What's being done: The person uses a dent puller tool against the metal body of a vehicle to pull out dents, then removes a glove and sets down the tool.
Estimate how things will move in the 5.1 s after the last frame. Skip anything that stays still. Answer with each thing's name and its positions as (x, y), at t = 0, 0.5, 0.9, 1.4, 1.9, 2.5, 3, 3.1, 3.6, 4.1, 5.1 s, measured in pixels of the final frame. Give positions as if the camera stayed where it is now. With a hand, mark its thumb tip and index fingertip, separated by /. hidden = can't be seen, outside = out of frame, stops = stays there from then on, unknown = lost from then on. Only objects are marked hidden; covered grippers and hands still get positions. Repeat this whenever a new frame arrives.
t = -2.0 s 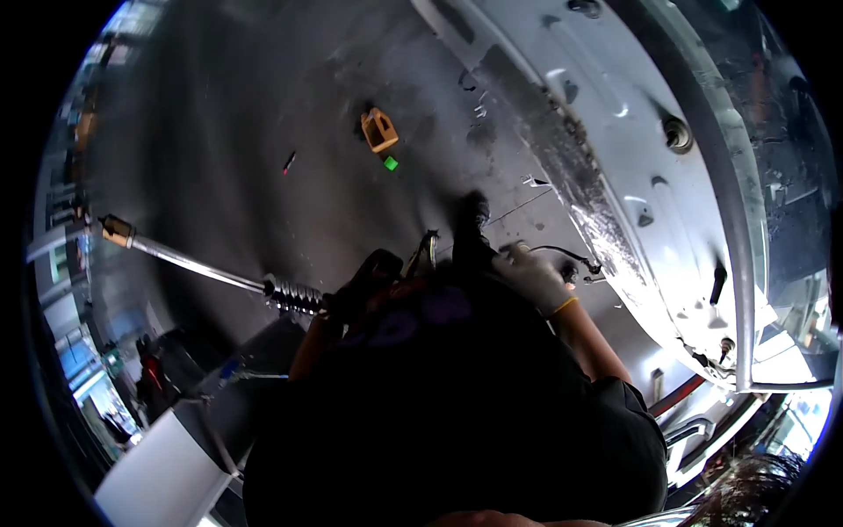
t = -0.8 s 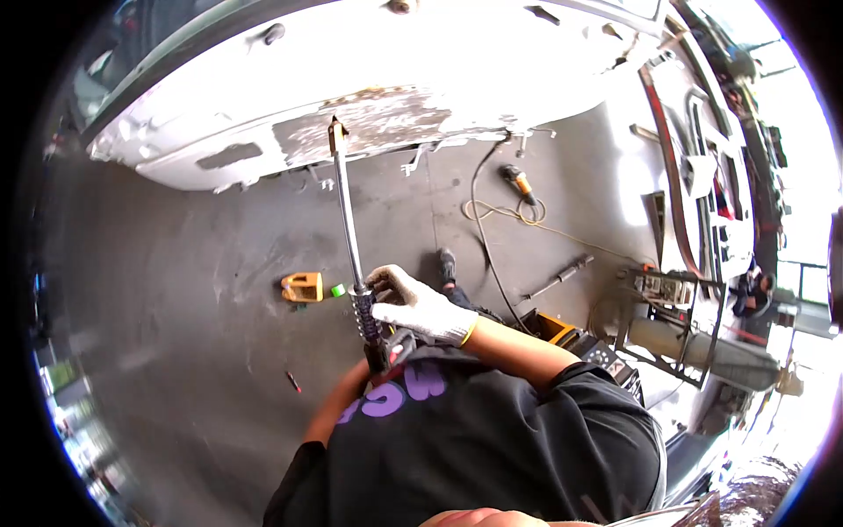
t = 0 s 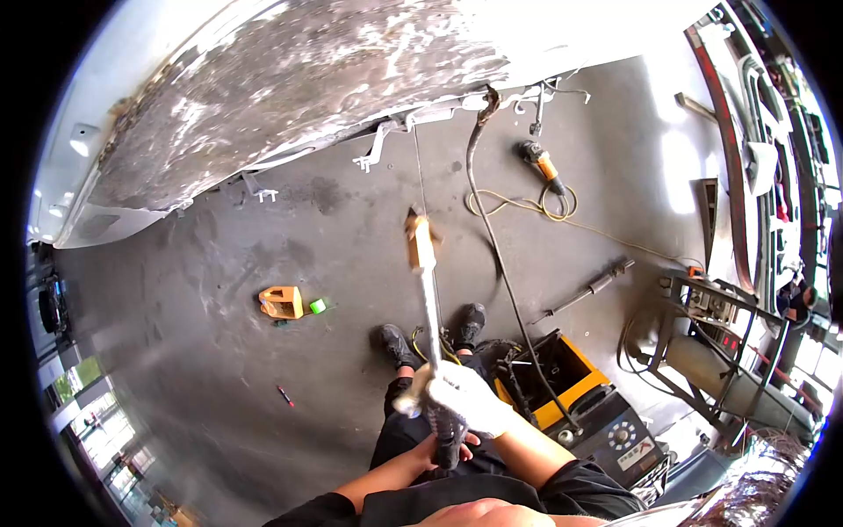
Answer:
slide hammer dent puller with brass tip: (433, 329) (479, 267) (484, 258) (490, 247) (496, 246) (492, 252) (480, 248) stops
left hand: (460, 434)/(471, 438) (512, 417)/(522, 436) (494, 419)/(505, 434) (504, 400)/(519, 415) (508, 398)/(524, 412) (477, 391)/(487, 396) (501, 403)/(509, 412) (500, 403)/(508, 411) (501, 401)/(509, 410) (499, 404)/(507, 413) (494, 391)/(507, 405)
right hand: (429, 387)/(418, 393) (499, 303)/(483, 326) (483, 284)/(475, 318) (505, 265)/(499, 303) (500, 264)/(493, 297) (485, 265)/(469, 291) (498, 262)/(467, 299) (500, 259)/(469, 296) (506, 255)/(475, 292) (506, 255)/(476, 294) (476, 285)/(467, 289)

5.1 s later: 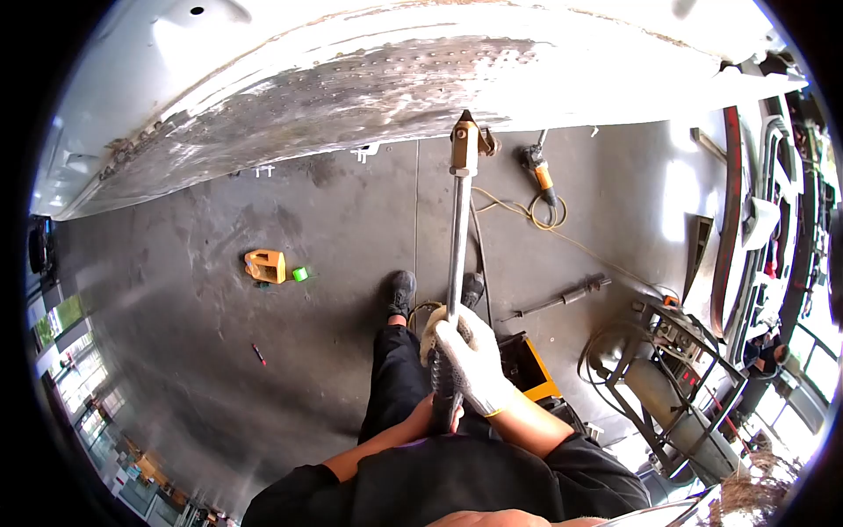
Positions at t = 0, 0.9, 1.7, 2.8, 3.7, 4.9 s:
slide hammer dent puller with brass tip: (457, 273) (454, 271) (452, 269) (445, 267) stops
left hand: (448, 392)/(457, 406) (445, 383)/(457, 388) (441, 384)/(456, 389) (428, 386)/(438, 392) (446, 388)/(451, 397) (451, 402)/(448, 417)
right hand: (437, 326)/(431, 324) (450, 311)/(433, 325) (447, 311)/(432, 327) (433, 310)/(415, 307) (444, 306)/(424, 319) (430, 310)/(413, 334)

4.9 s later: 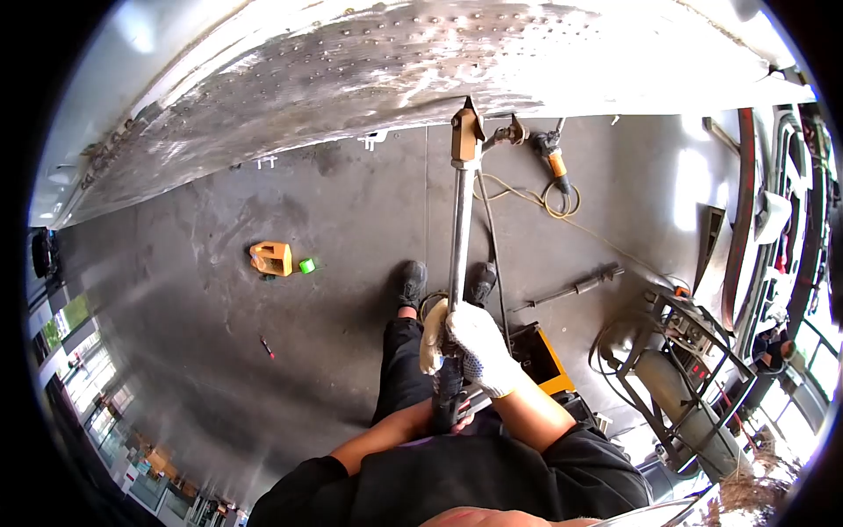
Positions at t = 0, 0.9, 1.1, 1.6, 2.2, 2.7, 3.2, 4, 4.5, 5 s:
slide hammer dent puller with brass tip: (458, 266) (455, 262) (448, 267) (451, 266) (447, 264) (446, 261) (448, 272) (442, 263) stops
left hand: (469, 403)/(465, 418) (467, 399)/(468, 413) (461, 406)/(463, 419) (464, 413)/(467, 421) (473, 424)/(467, 430) (470, 411)/(466, 424) (443, 387)/(453, 396) (453, 385)/(457, 397) (445, 384)/(457, 392) (455, 405)/(454, 414)
right hand: (454, 318)/(434, 341) (448, 289)/(416, 307) (428, 308)/(416, 325) (448, 319)/(422, 343) (451, 322)/(423, 348) (438, 307)/(421, 325) (435, 322)/(410, 331) (444, 313)/(416, 328) (422, 323)/(419, 331) (424, 324)/(407, 333)

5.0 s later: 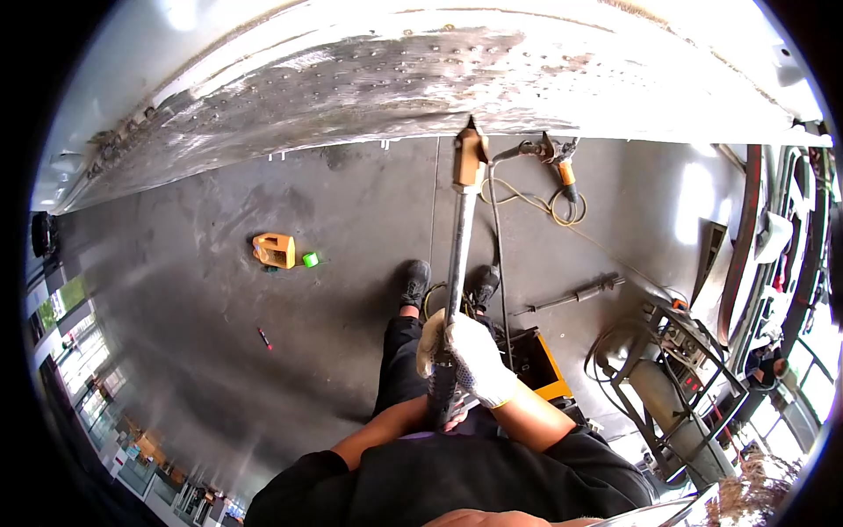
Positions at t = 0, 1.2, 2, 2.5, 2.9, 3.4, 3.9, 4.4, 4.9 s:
left hand: (460, 408)/(459, 416) (455, 412)/(468, 411) (458, 390)/(468, 405) (464, 393)/(465, 403) (453, 388)/(463, 400) (421, 379)/(434, 382) (442, 385)/(459, 401) (435, 374)/(455, 383) (433, 375)/(451, 378)
right hand: (447, 335)/(426, 340) (421, 343)/(416, 355) (455, 338)/(429, 358) (458, 331)/(431, 350) (454, 322)/(424, 339) (422, 327)/(416, 338) (438, 336)/(418, 342) (445, 325)/(425, 339) (443, 324)/(423, 338)

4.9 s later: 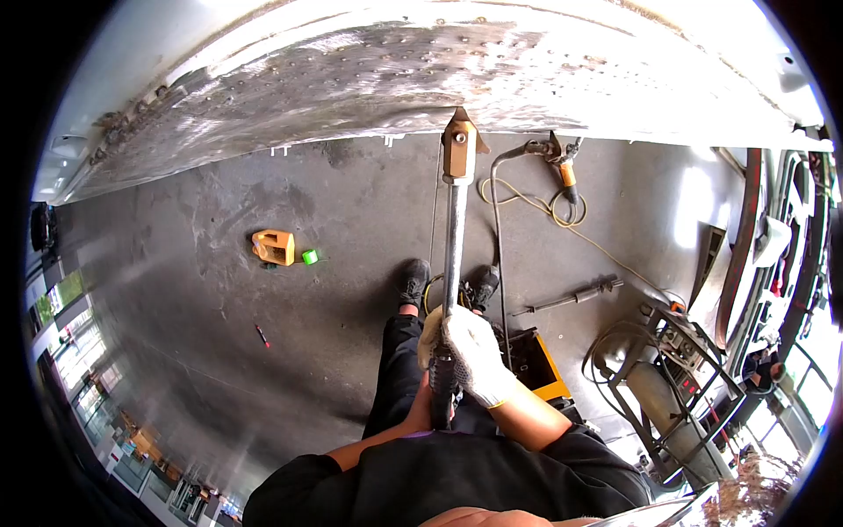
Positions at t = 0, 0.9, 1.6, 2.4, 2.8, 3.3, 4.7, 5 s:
slide hammer dent puller with brass tip: (452, 271) (478, 294) (448, 261) (444, 257) (454, 296) (444, 259) stops
right hand: (449, 319)/(428, 334) (445, 349)/(433, 359) (439, 311)/(426, 335) (409, 273)/(400, 263) (424, 322)/(415, 339) (435, 304)/(410, 318) (423, 311)/(403, 320) (422, 306)/(403, 316)

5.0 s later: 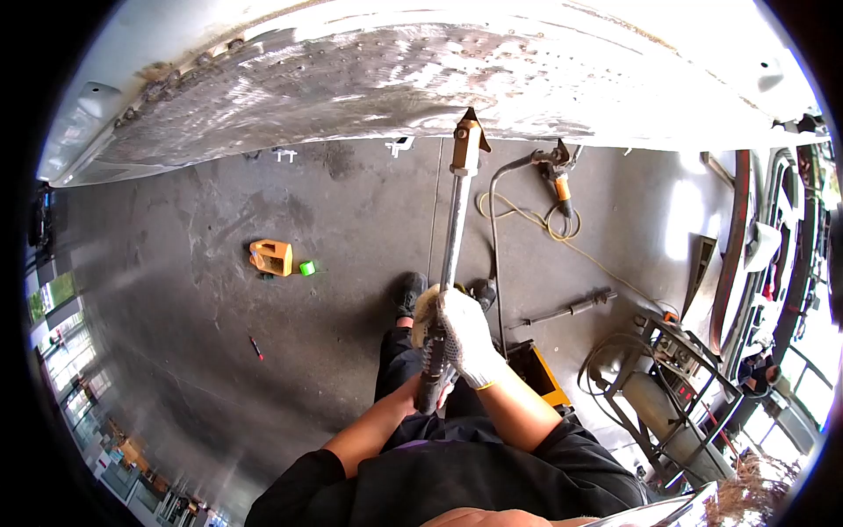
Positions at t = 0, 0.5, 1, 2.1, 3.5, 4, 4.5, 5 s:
slide hammer dent puller with brass tip: (450, 260) (451, 257) (449, 258) (447, 265) (445, 270) (439, 272) (437, 273) (434, 278)
left hand: (441, 368)/(448, 385) (446, 367)/(448, 384) (446, 368)/(448, 384) (431, 373)/(442, 392) (446, 398)/(452, 406) (435, 390)/(446, 406) (432, 394)/(434, 407) (440, 410)/(439, 420)
right hand: (441, 299)/(418, 312) (439, 300)/(418, 312) (440, 298)/(417, 313) (428, 295)/(422, 304) (439, 309)/(418, 329) (416, 307)/(410, 309) (415, 316)/(408, 319) (427, 320)/(405, 335)

